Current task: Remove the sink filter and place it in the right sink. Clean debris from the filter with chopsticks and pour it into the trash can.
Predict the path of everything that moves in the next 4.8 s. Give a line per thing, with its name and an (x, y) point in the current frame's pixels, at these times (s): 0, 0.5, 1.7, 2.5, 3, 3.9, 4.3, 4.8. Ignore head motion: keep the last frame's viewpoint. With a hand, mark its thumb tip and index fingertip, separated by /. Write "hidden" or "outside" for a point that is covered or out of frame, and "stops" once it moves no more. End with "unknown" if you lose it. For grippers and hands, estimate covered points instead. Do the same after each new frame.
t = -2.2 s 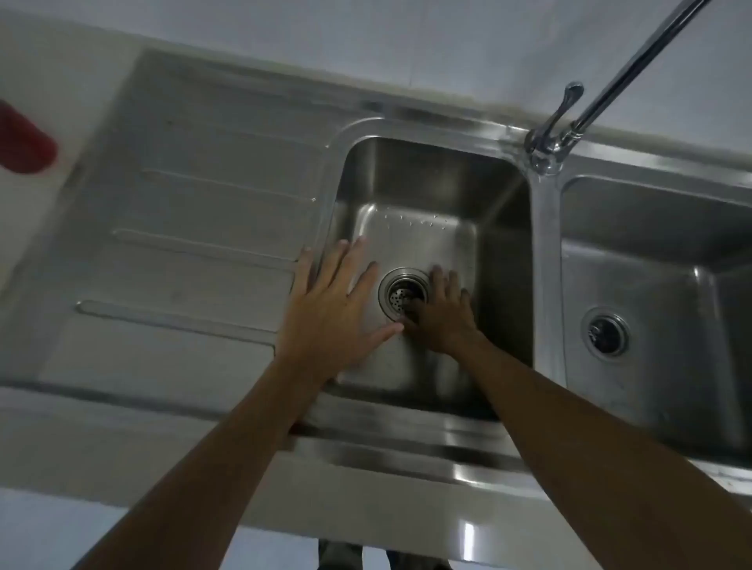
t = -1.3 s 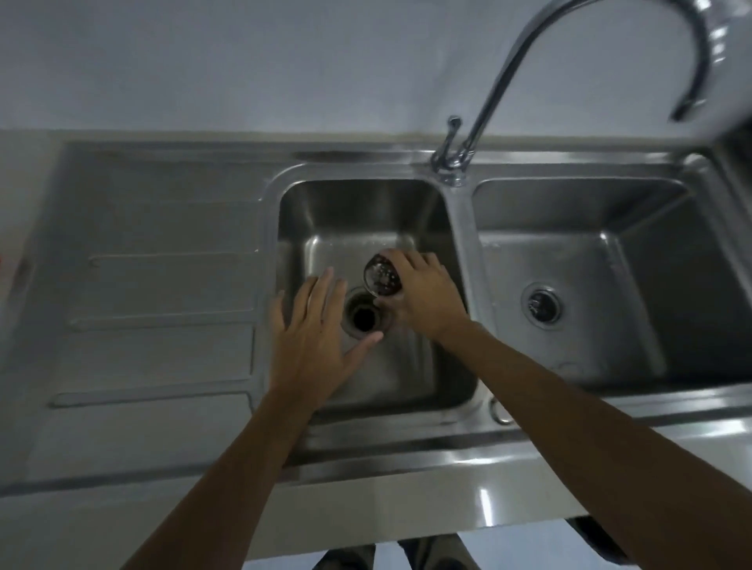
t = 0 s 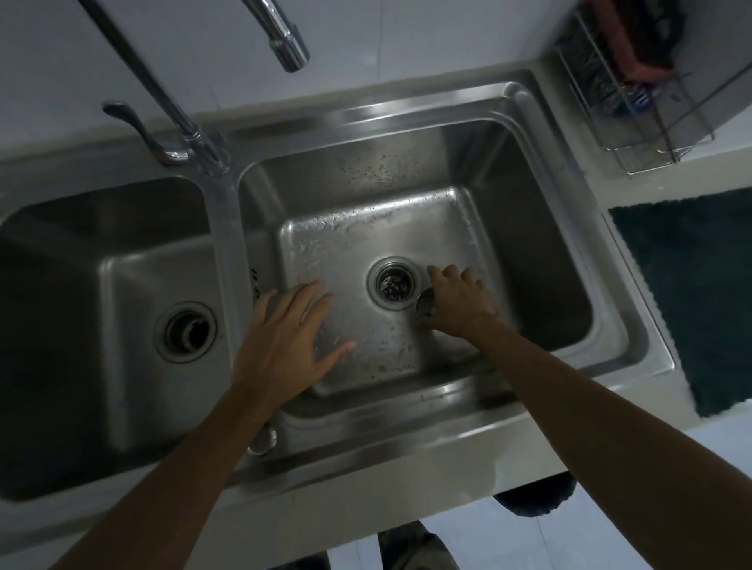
perforated metal sink strainer: (428, 304) hidden (434, 308) (434, 308) (434, 308) (434, 308) (437, 307) (447, 289)
perforated metal sink strainer: (394, 283) (394, 283) (356, 318) hidden hidden (363, 315) stops
thin red chopstick: hidden hidden hidden (668, 126) (668, 126) (648, 145) (470, 282) (517, 291)
left hand: (347, 338)/(322, 291) (348, 337)/(321, 295) (349, 337)/(323, 295) (548, 274)/(523, 197) (640, 213)/(608, 148) (519, 251)/(492, 198) (437, 328)/(437, 267) (449, 316)/(451, 271)
right hand: (422, 320)/(434, 274) (388, 318)/(406, 305) (353, 347)/(362, 301) (545, 251)/(577, 203) (655, 175)/(684, 122) (663, 172)/(661, 155) (476, 298)/(475, 286) (527, 292)/(525, 289)

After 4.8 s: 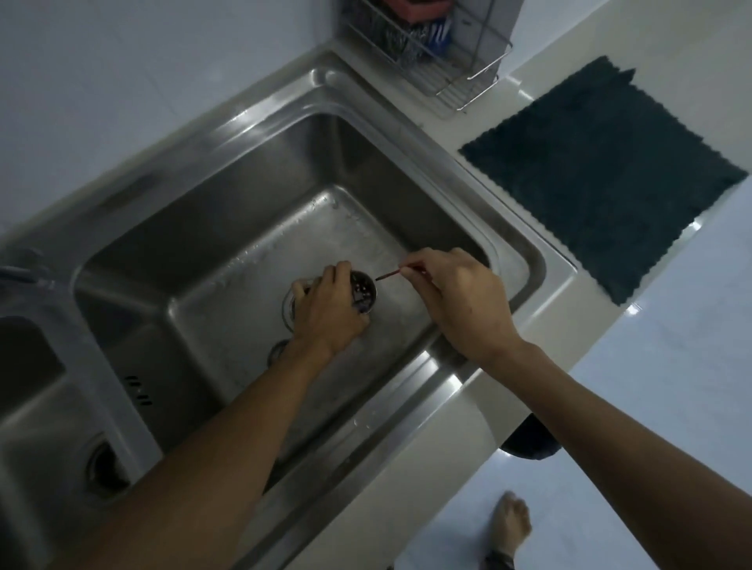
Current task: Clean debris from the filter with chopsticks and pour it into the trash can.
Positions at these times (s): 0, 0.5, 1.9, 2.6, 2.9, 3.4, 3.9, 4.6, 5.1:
perforated metal sink strainer: (358, 291) (529, 265) (515, 404) (510, 404) (506, 405) (508, 404) (512, 398) (521, 399) (522, 396)
thin red chopstick: (397, 271) (692, 250) (547, 419) (545, 426) (538, 421) (541, 427) (546, 423) (550, 417) (550, 418)
left hand: (368, 319)/(350, 274) (569, 302)/(545, 228) (522, 424)/(522, 383) (516, 424)/(516, 392) (516, 426)/(515, 396) (515, 423)/(518, 395) (520, 415)/(523, 389) (535, 411)/(527, 390) (533, 409)/(528, 388)
right hand: (407, 268)/(407, 264) (710, 249)/(684, 238) (553, 424)/(548, 418) (549, 428)/(544, 424) (543, 425)/(539, 420) (545, 430)/(541, 427) (548, 423)/(545, 421) (554, 416)/(551, 415) (555, 421)/(553, 418)

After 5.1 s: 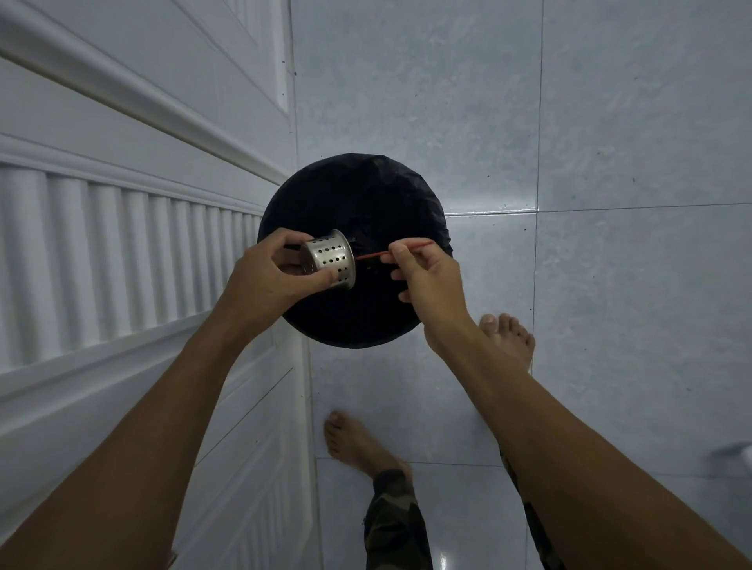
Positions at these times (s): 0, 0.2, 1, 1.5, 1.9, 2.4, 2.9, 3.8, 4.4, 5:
perforated metal sink strainer: (329, 260) (323, 255) (324, 264) (340, 274) (331, 268) (331, 267) (316, 279) outside hidden outside
thin red chopstick: (383, 253) (377, 258) (377, 271) (386, 261) (388, 256) (383, 262) (381, 255) hidden hidden hidden
left hand: (335, 276)/(316, 244) (331, 272)/(313, 240) (328, 276)/(315, 249) (345, 287)/(331, 255) (338, 275)/(318, 255) (338, 272)/(317, 254) (339, 301)/(300, 256) outside unknown
right hand: (397, 245)/(390, 245) (387, 251)/(379, 253) (388, 256)/(381, 259) (393, 252)/(386, 253) (403, 247)/(397, 247) (391, 255)/(385, 254) (395, 244)/(393, 243) unknown

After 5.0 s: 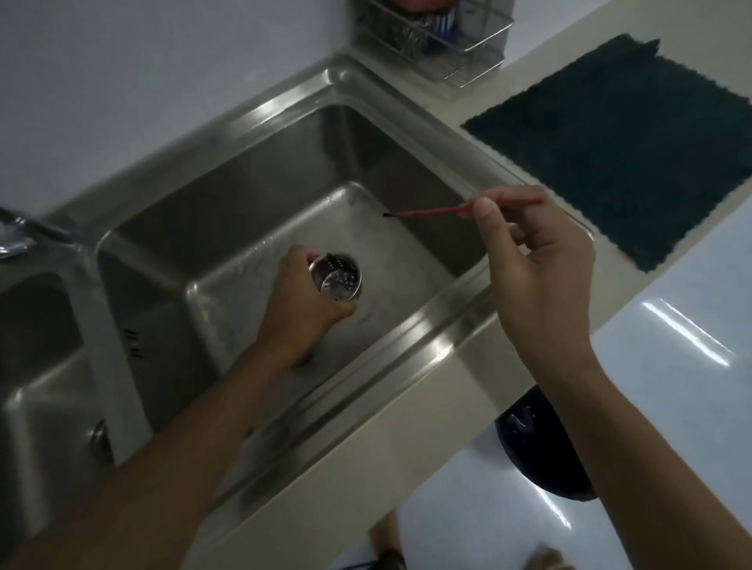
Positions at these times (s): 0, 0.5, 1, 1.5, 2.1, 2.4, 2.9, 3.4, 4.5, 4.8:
perforated metal sink strainer: (336, 279) (357, 302) (353, 306) (353, 306) hidden hidden hidden hidden hidden hidden
perforated metal sink strainer: (282, 341) (282, 341) (300, 342) (345, 247) (734, 367) (614, 410) (549, 425) (548, 425) (563, 424) (560, 424)
thin red chopstick: (458, 209) (414, 220) (407, 224) (539, 181) outside (670, 437) (588, 448) (588, 440) (605, 447) (600, 443)
left hand: (354, 308)/(321, 262) (369, 323)/(347, 283) (321, 370)/(295, 319) (367, 279)/(354, 206) outside (638, 444)/(622, 384) (558, 452)/(559, 405) (555, 449)/(555, 405) (569, 447)/(575, 412) (566, 446)/(573, 412)
right hand: (486, 207)/(474, 203) (432, 213)/(429, 211) (428, 218)/(425, 217) (581, 177)/(560, 175) outside (691, 445)/(681, 439) (604, 454)/(597, 449) (604, 448)/(598, 442) (621, 453)/(616, 447) (613, 450)/(609, 444)

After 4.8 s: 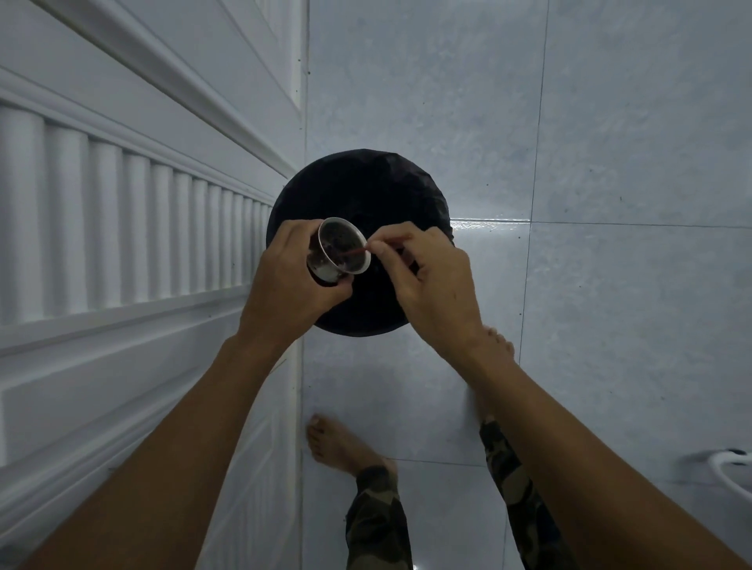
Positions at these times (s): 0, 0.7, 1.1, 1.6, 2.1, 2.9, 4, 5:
perforated metal sink strainer: (338, 250) (330, 251) (336, 264) (340, 256) (344, 240) (348, 264) (356, 266) (352, 258)
thin red chopstick: (363, 249) (374, 255) (371, 268) (388, 245) (388, 247) (397, 256) (389, 247) (393, 253)
left hand: (351, 280)/(326, 229) (343, 281)/(319, 223) (348, 291)/(331, 242) (348, 270)/(332, 236) (352, 261)/(337, 221) (356, 278)/(341, 245) (363, 287)/(346, 247) (359, 278)/(340, 239)
right hand: (381, 241)/(376, 236) (390, 251)/(385, 245) (379, 262)/(373, 261) (395, 240)/(389, 242) (399, 234)/(394, 237) (411, 246)/(406, 246) (396, 237)/(390, 240) (403, 243)/(398, 245)

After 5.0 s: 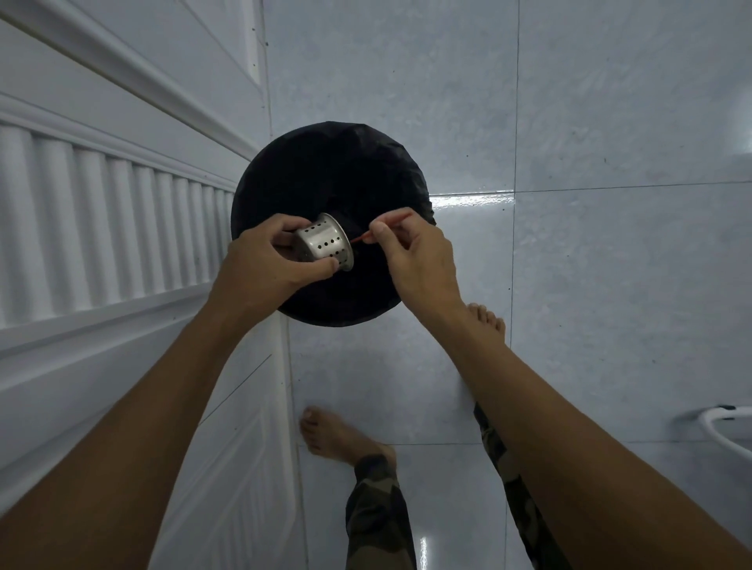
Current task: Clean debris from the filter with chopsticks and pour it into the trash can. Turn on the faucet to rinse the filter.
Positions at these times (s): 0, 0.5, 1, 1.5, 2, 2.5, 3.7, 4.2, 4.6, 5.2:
perforated metal sink strainer: (324, 243) (322, 250) (320, 267) (313, 231) hidden hidden outside outside stops
thin red chopstick: (369, 235) (379, 223) (389, 234) (419, 197) hidden hidden hidden hidden hidden hidden
left hand: (334, 264)/(311, 224) (332, 265)/(308, 231) (337, 296)/(309, 244) (349, 260)/(291, 208) unknown
right hand: (379, 223)/(374, 226) (396, 213)/(390, 217) (407, 221)/(402, 224) (452, 176)/(442, 182) unknown

